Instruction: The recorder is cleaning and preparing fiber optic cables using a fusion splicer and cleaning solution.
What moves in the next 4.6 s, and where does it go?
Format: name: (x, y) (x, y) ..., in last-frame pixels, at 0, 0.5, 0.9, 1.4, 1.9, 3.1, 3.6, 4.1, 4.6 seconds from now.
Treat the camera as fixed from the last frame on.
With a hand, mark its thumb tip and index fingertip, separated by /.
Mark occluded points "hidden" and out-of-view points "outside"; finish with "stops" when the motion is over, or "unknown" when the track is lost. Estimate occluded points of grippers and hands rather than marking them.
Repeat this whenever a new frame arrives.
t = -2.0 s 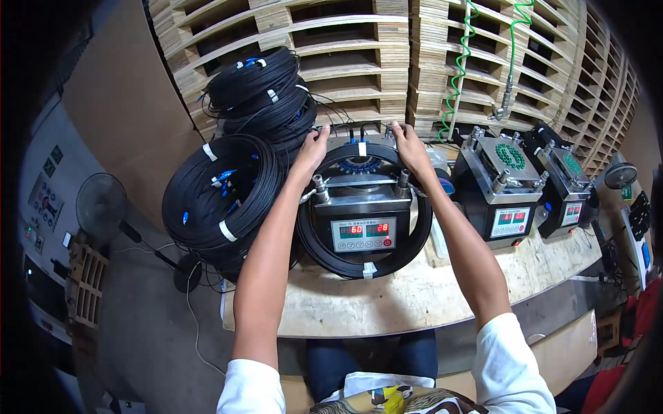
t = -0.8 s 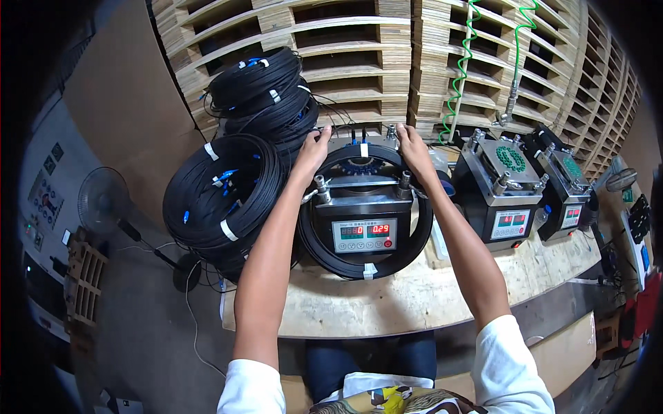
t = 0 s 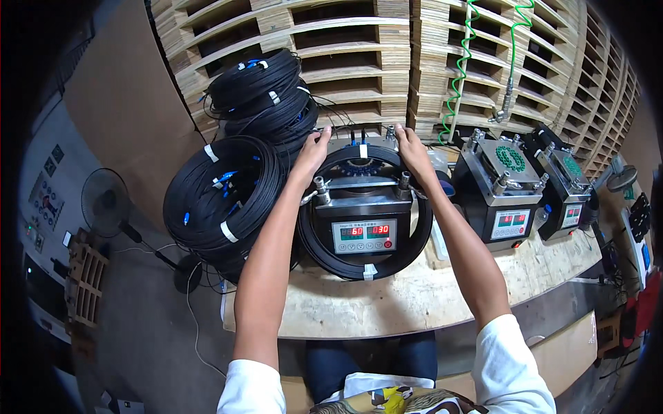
right hand: (400, 123)/(403, 131) (401, 124)/(401, 130) (400, 124)/(404, 133) (401, 125)/(401, 132) (400, 113)/(403, 134) (382, 126)/(388, 122) (406, 125)/(404, 120) (407, 131)/(404, 131) (408, 132)/(406, 132)

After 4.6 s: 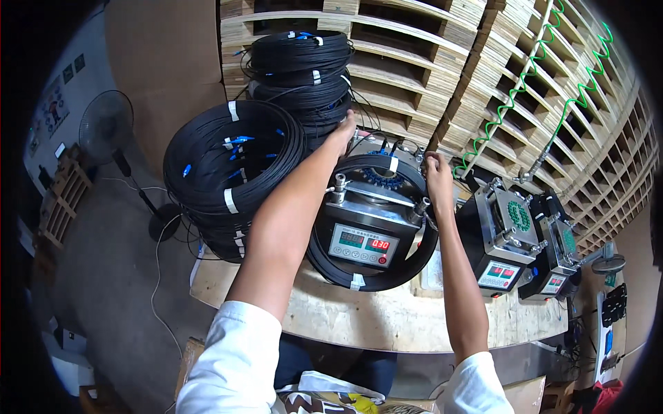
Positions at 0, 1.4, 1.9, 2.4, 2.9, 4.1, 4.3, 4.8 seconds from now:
left hand: (351, 108)/(369, 133) (366, 203)/(355, 198) (363, 198)/(341, 154) stops
right hand: (432, 156)/(429, 155) (437, 157)/(435, 152) (443, 205)/(448, 208) (431, 213)/(434, 216) (429, 215)/(434, 218) (427, 218)/(430, 224) (429, 216)/(435, 216) (430, 219)/(432, 225)

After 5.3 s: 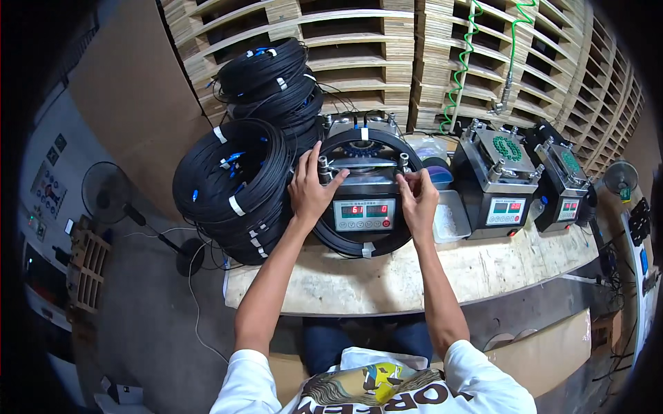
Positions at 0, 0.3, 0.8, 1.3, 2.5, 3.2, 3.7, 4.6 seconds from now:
left hand: (350, 172)/(321, 143) (351, 172)/(322, 143) (353, 174)/(324, 145) (351, 172)/(324, 142) (370, 122)/(360, 124) (343, 127)/(348, 119) (345, 134)/(351, 128) (318, 108)/(326, 102)
right hand: (403, 178)/(411, 182) (387, 174)/(394, 173) (372, 118)/(374, 109) (370, 126)/(369, 123) (380, 130)/(385, 125) (393, 117)/(386, 113) (396, 127)/(388, 123) (398, 113)/(392, 108)

